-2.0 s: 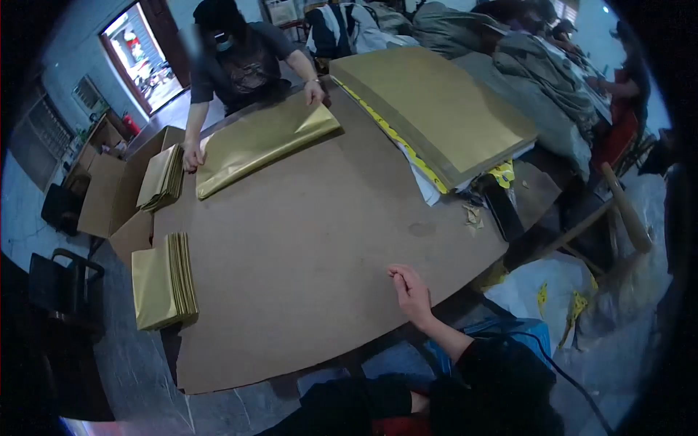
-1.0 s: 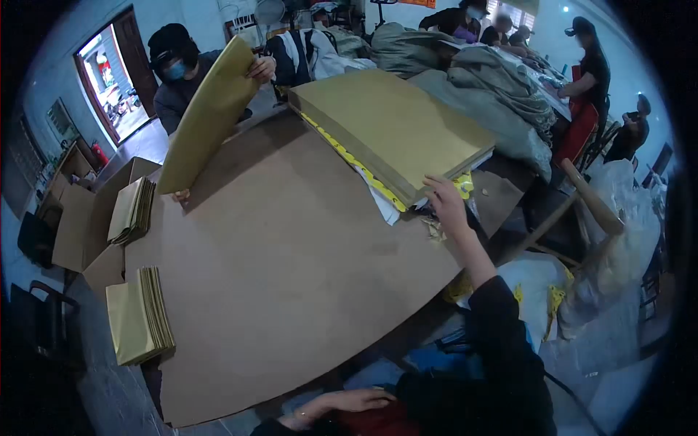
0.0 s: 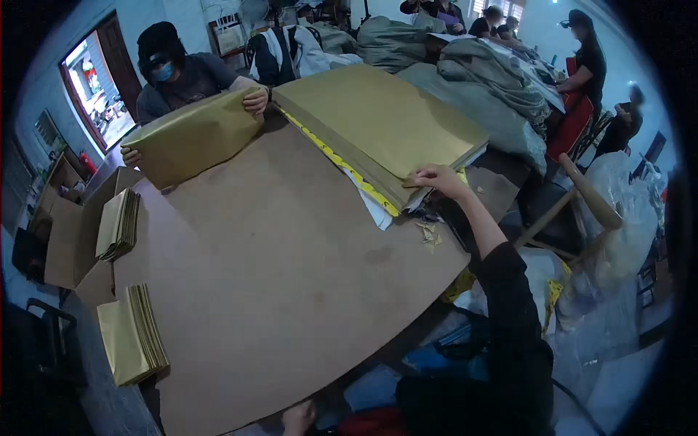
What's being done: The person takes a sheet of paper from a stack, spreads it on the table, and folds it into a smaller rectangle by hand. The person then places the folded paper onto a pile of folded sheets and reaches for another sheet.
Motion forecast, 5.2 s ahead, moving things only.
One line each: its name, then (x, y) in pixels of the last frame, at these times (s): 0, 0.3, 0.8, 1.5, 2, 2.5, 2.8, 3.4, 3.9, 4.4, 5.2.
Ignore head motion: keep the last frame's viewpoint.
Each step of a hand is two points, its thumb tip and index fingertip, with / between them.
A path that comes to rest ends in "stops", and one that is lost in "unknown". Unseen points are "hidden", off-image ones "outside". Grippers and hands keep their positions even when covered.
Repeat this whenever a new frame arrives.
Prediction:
right hand: (417, 180)/(417, 178) (419, 176)/(418, 174) (424, 182)/(418, 169) (420, 186)/(414, 181) (417, 180)/(418, 176) (416, 177)/(420, 176) (419, 173)/(423, 162) (415, 185)/(413, 181) (415, 180)/(416, 177) (417, 178)/(420, 178) (415, 176)/(414, 170)

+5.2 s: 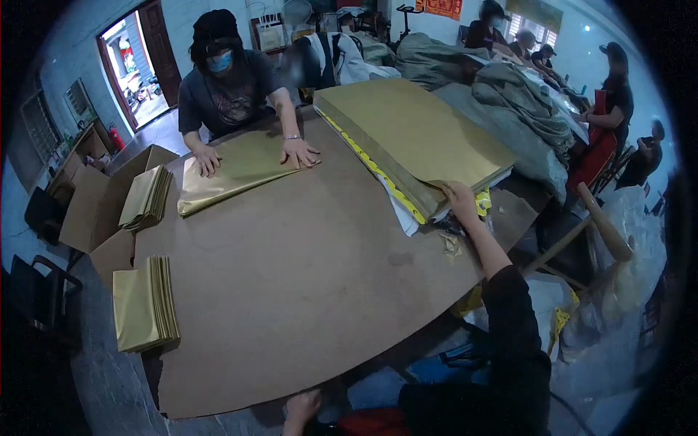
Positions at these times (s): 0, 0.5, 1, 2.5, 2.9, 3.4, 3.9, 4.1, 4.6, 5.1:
large gold paper sheet: (421, 129) (412, 127) (400, 116) (325, 264) (264, 322) (265, 344) (313, 387) (306, 362) (292, 298) (291, 303)
left hand: (317, 400)/(318, 393) (319, 394)/(320, 391) (318, 397)/(321, 388) (182, 353)/(189, 320) (234, 428)/(227, 413) outside/(213, 423) outside outside/(187, 427) (188, 322)/(189, 318) (219, 374)/(215, 370)
right hand: (443, 189)/(443, 184) (438, 188)/(441, 171) (462, 152)/(453, 139) (531, 273)/(529, 258) (428, 348)/(427, 358) (448, 356)/(451, 321) (477, 363)/(460, 349) (464, 316)/(458, 308) (365, 227)/(365, 221) (369, 222)/(368, 220)

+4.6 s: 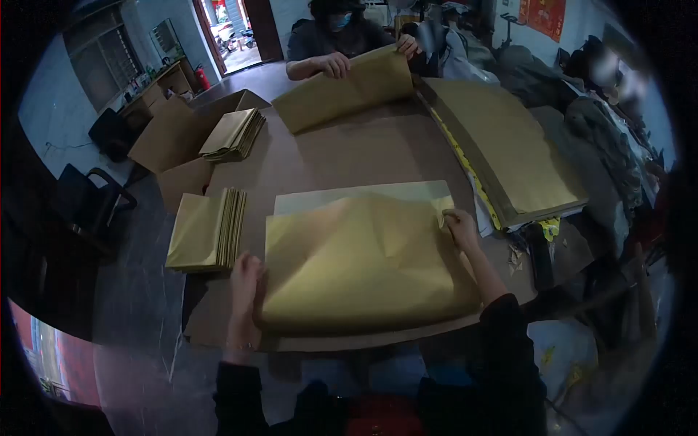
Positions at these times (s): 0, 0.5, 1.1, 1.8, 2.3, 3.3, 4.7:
large gold paper sheet: (362, 262) (359, 266) (362, 270) (349, 275) stops
left hand: (252, 256)/(252, 254) (265, 314)/(260, 310) (265, 322)/(264, 325) (261, 344)/(264, 351) (264, 343)/(266, 349) stops
right hand: (447, 216)/(447, 212) (449, 214)/(448, 211) (440, 205)/(444, 203) (425, 199)/(428, 199) stops

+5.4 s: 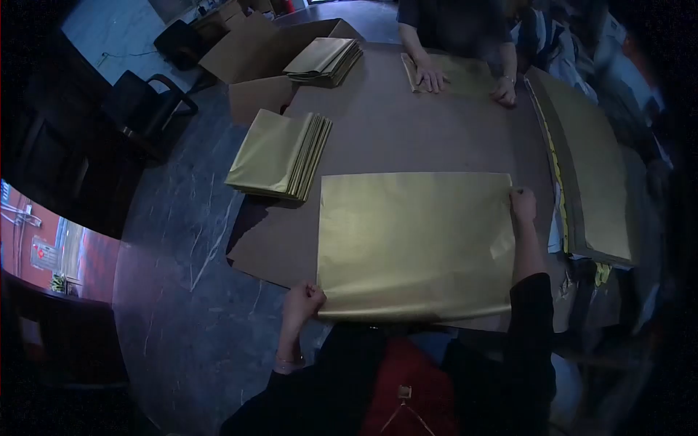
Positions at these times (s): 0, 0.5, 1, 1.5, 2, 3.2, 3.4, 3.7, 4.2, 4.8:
large gold paper sheet: (417, 244) (417, 245) (421, 245) (421, 243) (439, 247) (442, 249) (440, 250) (443, 251) (433, 244) (427, 243)
left hand: (319, 292)/(315, 295) (322, 291)/(316, 293) (326, 285)/(340, 248) (371, 278)/(380, 251) (373, 280)/(384, 249) (381, 298)/(383, 253) (375, 298)/(379, 253) (380, 303)/(381, 246) (386, 295)/(381, 247) (392, 289)/(381, 246)
right hand: (513, 191)/(517, 192) (515, 189)/(518, 191) (511, 190)/(516, 191) (504, 187)/(507, 177) (408, 249)/(409, 226) (390, 280)/(396, 256) (377, 284)/(385, 257) (427, 288)/(436, 265) (493, 284)/(504, 266) (531, 283)/(533, 284)

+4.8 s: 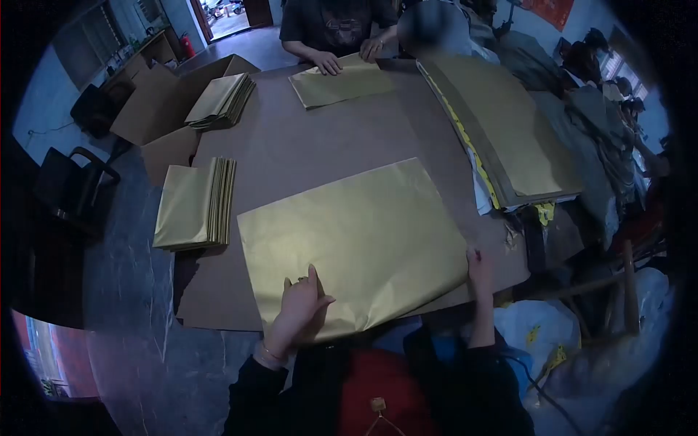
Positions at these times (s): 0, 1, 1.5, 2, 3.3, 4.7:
right hand: (471, 249)/(474, 250) (463, 248)/(468, 251) (463, 249)/(466, 252) (464, 248)/(468, 249) (382, 277)/(386, 249) (474, 245)/(478, 240)

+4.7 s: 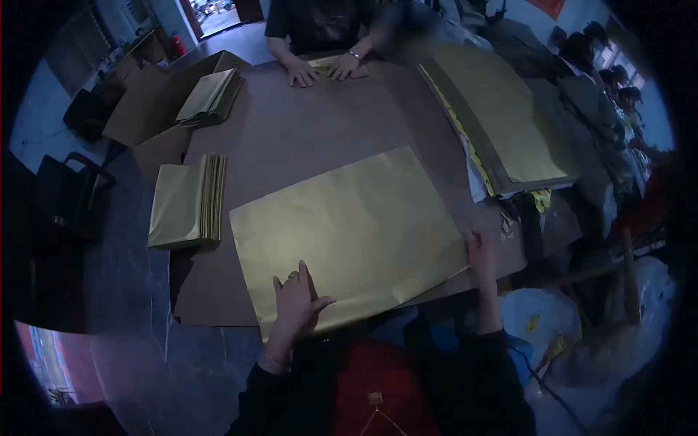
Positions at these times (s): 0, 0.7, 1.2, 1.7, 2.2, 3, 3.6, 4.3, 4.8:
large gold paper sheet: (347, 240) (343, 244) (343, 244) (339, 241) (341, 210) (348, 208) (349, 207) (343, 210) (338, 209)
left hand: (335, 302)/(297, 262) (335, 302)/(299, 264) (333, 300)/(298, 262) (331, 293)/(299, 257) (337, 286)/(318, 263) (362, 291)/(358, 272) (361, 286)/(360, 269) (349, 299)/(343, 270) (289, 301)/(273, 273)
right hand: (469, 233)/(474, 228) (444, 233)/(452, 241) (445, 229)/(460, 241) (443, 222)/(450, 231) (446, 208)/(448, 214) (447, 212)/(461, 200) (384, 245)/(382, 230) (400, 244)/(401, 223) (400, 243)/(401, 223)

